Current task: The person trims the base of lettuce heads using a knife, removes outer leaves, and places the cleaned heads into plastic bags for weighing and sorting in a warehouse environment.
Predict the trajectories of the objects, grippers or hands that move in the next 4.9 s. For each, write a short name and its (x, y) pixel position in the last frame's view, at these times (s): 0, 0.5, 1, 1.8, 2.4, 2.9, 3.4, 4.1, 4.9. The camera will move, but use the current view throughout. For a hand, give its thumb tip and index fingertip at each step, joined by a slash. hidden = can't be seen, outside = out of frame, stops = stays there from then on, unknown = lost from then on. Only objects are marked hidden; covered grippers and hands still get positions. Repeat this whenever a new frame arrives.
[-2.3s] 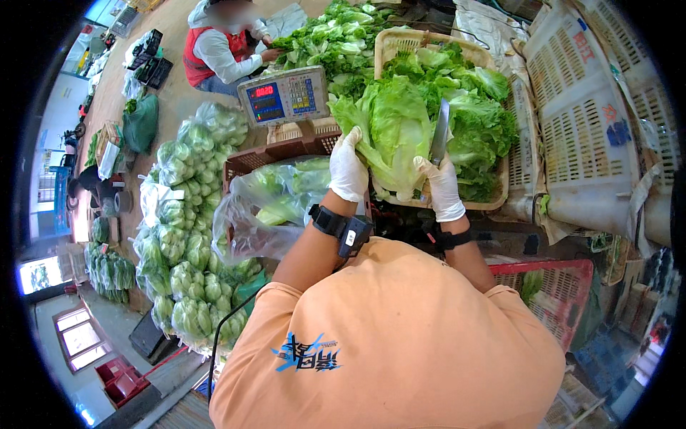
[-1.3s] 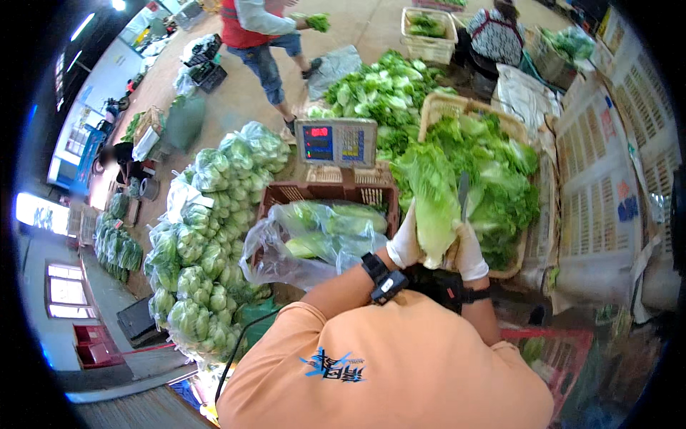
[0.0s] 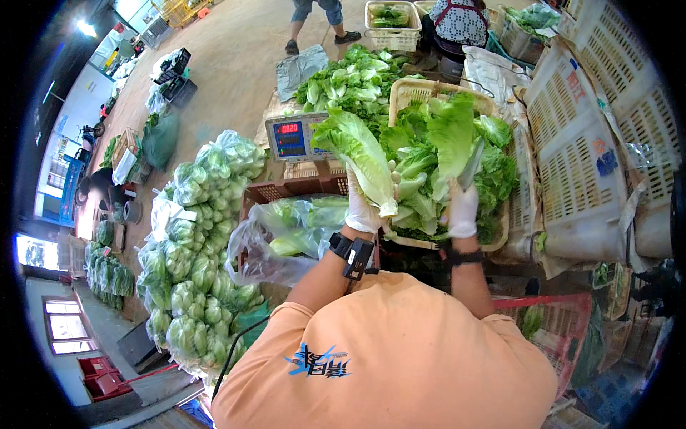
romaine lettuce head: (360, 157) (382, 154) (373, 162) (419, 193) (407, 225) (408, 213) (415, 233) (409, 249) (414, 211)
steel-bladed knife: (469, 169) (427, 186) (480, 170) (465, 179) (429, 186) (458, 187) (443, 155) (416, 203) (442, 184)
outer lettuce leaf: (452, 135) (471, 164) hidden hidden hidden hidden hidden hidden hidden
left hand: (347, 166)/(383, 157) (383, 174)/(389, 165) (365, 171)/(383, 161) (410, 201)/(408, 193) (422, 195)/(425, 190) (415, 194)/(414, 170) (408, 191)/(424, 186) (401, 221)/(415, 218) (398, 176)/(414, 178)
right hand: (451, 178)/(454, 180) (409, 193)/(422, 180) (465, 177)/(465, 179) (449, 195)/(457, 180) (444, 198)/(440, 188) (465, 202)/(469, 200) (442, 182)/(443, 161) (437, 209)/(433, 198) (430, 209)/(423, 198)

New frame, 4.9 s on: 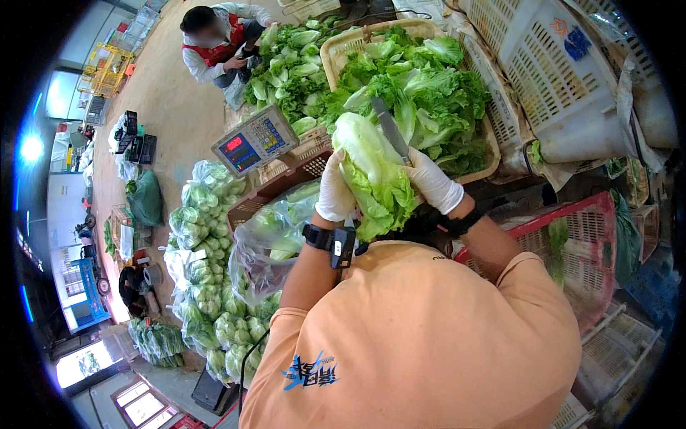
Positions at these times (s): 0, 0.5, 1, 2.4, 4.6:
romaine lettuce head: (374, 174) (339, 168) (360, 161) (345, 209) (356, 185)
steel-bladed knife: (392, 133) (399, 114) (374, 123) (336, 159) (388, 110)
left hand: (340, 147)/(362, 139) (309, 162)/(348, 144) (342, 167)/(335, 147) (344, 210)/(331, 177) (354, 210)/(361, 179)
right hand: (388, 166)/(381, 155) (391, 146)/(385, 140) (387, 148)/(391, 133) (354, 161)/(374, 185) (372, 148)/(378, 146)

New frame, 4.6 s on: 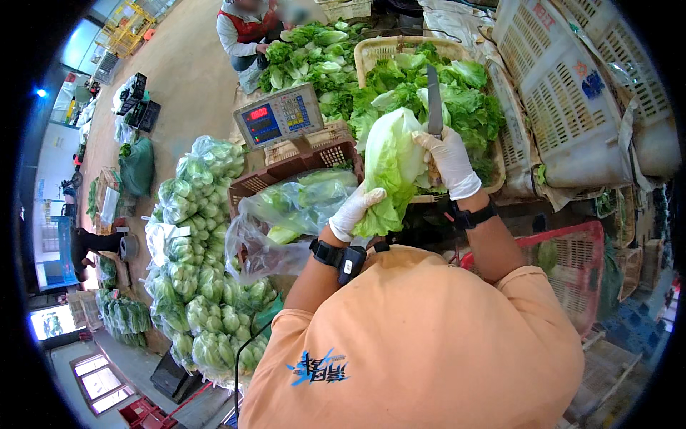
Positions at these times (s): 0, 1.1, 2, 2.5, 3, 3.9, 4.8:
romaine lettuce head: (390, 169) (399, 158) (349, 170) (346, 165) (357, 167) (360, 168) (369, 170)
steel-bladed knife: (434, 107) (424, 134) (421, 163) (420, 175) (407, 178) (406, 172) (409, 172)
left hand: (389, 191)/(393, 166) (389, 178)/(360, 146) (351, 180)/(356, 168) (345, 177)/(344, 165) (357, 181)/(357, 169) (361, 182)/(361, 168) (371, 187)/(370, 166)
right hand: (413, 137)/(416, 138) (411, 161)/(407, 141) (422, 157)/(417, 154) (416, 190)/(413, 185) (408, 191)/(405, 189) stops

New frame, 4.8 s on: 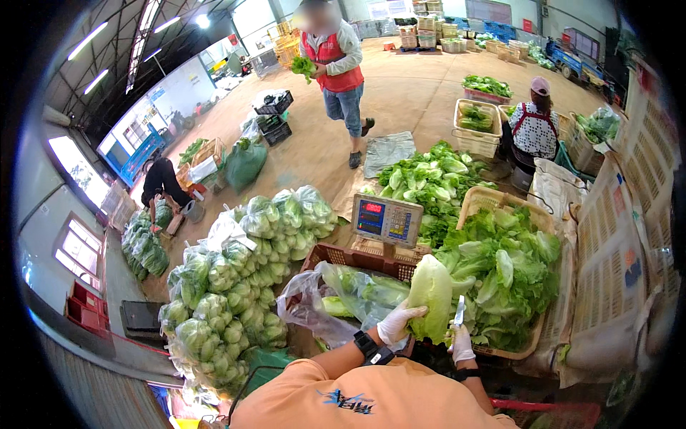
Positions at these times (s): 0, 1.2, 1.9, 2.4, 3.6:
romaine lettuce head: (431, 297) (428, 295) (428, 294) (417, 282) (413, 346)
steel-bladed knife: (459, 314) (472, 310) (470, 312) (461, 327) (468, 349)
left hand: (426, 310)/(433, 295) (425, 309)/(432, 293) (426, 307)/(431, 291) (413, 297)/(419, 283) (396, 346)/(417, 329)
right hand: (451, 326)/(451, 323) (461, 321)/(460, 326) (460, 323)/(460, 326) (458, 329)/(450, 334) (433, 366)/(448, 353)

